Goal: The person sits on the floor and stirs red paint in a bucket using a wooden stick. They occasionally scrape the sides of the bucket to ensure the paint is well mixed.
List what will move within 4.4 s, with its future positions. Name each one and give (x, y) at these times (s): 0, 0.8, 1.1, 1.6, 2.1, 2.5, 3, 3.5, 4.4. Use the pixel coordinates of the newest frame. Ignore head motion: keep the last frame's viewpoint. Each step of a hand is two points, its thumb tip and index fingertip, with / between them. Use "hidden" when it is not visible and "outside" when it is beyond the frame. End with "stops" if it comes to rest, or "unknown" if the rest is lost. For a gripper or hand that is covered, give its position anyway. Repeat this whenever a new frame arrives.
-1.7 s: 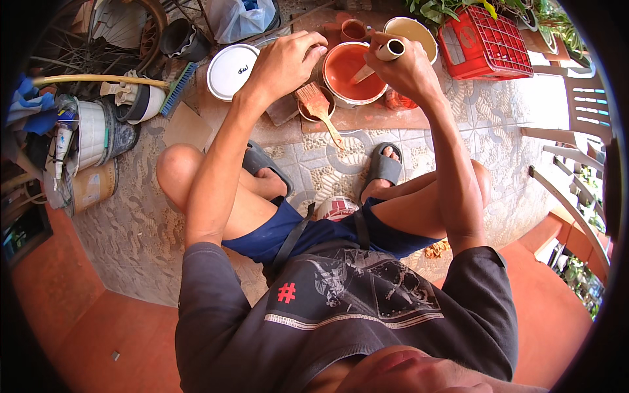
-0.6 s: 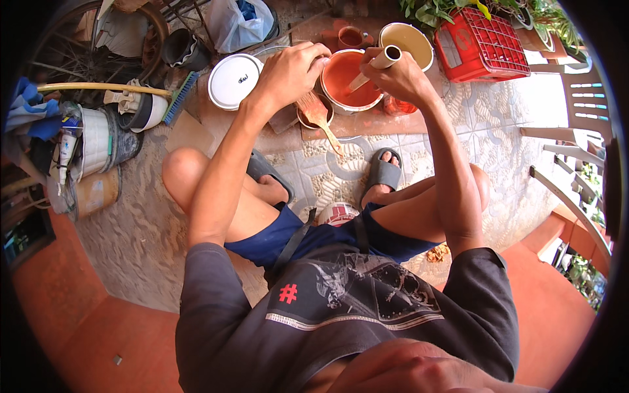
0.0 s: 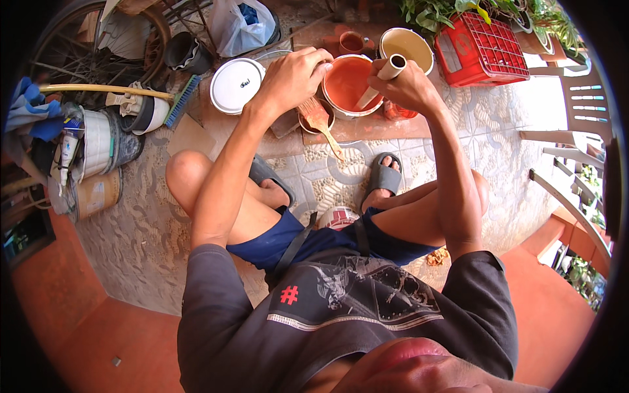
hollow beige stirring stick: (379, 84) (378, 73) (371, 73) (373, 70) (375, 71) (372, 70) (374, 70) stops
right hand: (374, 75)/(376, 77) (374, 68)/(377, 68) (369, 68)/(369, 69) (370, 67)/(371, 67) (372, 66)/(374, 66) (369, 65)/(372, 65) (369, 66)/(372, 68) (372, 64)/(379, 66) (375, 62)/(378, 64)

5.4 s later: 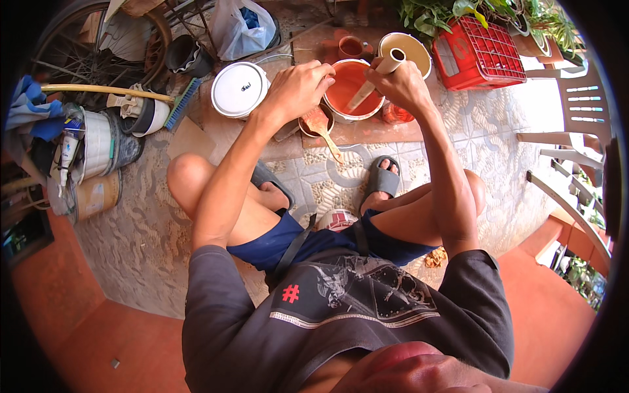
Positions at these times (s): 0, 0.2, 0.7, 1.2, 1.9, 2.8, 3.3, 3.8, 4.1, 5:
hollow beige stirring stick: (374, 81) (373, 75) (373, 79) (372, 77) (372, 71) (372, 76) (371, 76) (375, 84) (369, 83) (360, 94)
right hand: (370, 70)/(375, 73) (369, 67)/(373, 69) (372, 69)/(373, 71) (370, 66)/(372, 71) (369, 64)/(373, 67) (370, 67)/(373, 69) (368, 69)/(371, 72) (370, 74)/(375, 76) (355, 79)/(357, 76) (349, 98)/(348, 96)

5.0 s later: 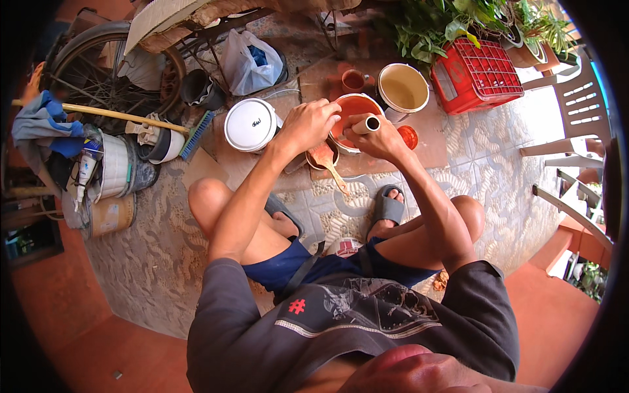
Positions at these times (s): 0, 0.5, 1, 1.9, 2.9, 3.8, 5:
hollow beige stirring stick: (361, 128) (364, 130) (355, 127) (379, 115) (381, 124) (368, 120) (380, 131)
right hand: (351, 132)/(350, 130) (357, 137)/(356, 137) (345, 135)/(349, 128) (370, 110)/(372, 113) (369, 126)/(375, 127) (356, 122)/(359, 119) (373, 131)/(377, 130)

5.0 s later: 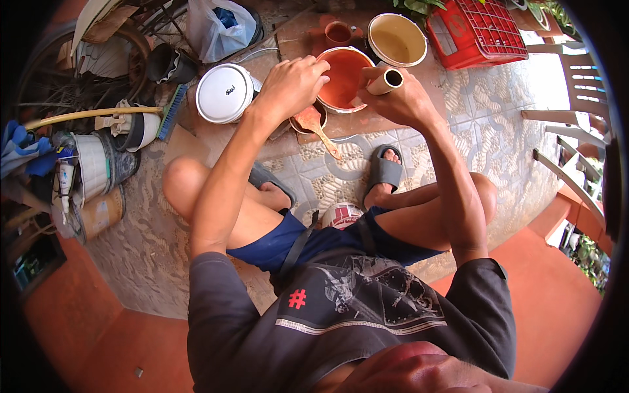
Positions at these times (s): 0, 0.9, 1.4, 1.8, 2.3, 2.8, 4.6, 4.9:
hollow beige stirring stick: (374, 89) (371, 77) (383, 66) (379, 68) (381, 73) (377, 79) (385, 75) (376, 75)
left hand: (324, 77)/(323, 68) (321, 83)/(321, 73) (316, 87)/(312, 80) (316, 88)/(313, 80) (316, 89)/(312, 82) (320, 89)/(316, 83) (315, 97)/(310, 92) (317, 92)/(313, 87)
right hand: (365, 90)/(370, 89) (357, 80)/(357, 77) (373, 62)/(382, 62) (368, 65)/(371, 65) (370, 70)/(374, 70) (365, 80)/(367, 78) (372, 78)/(376, 73) (366, 76)/(369, 74)

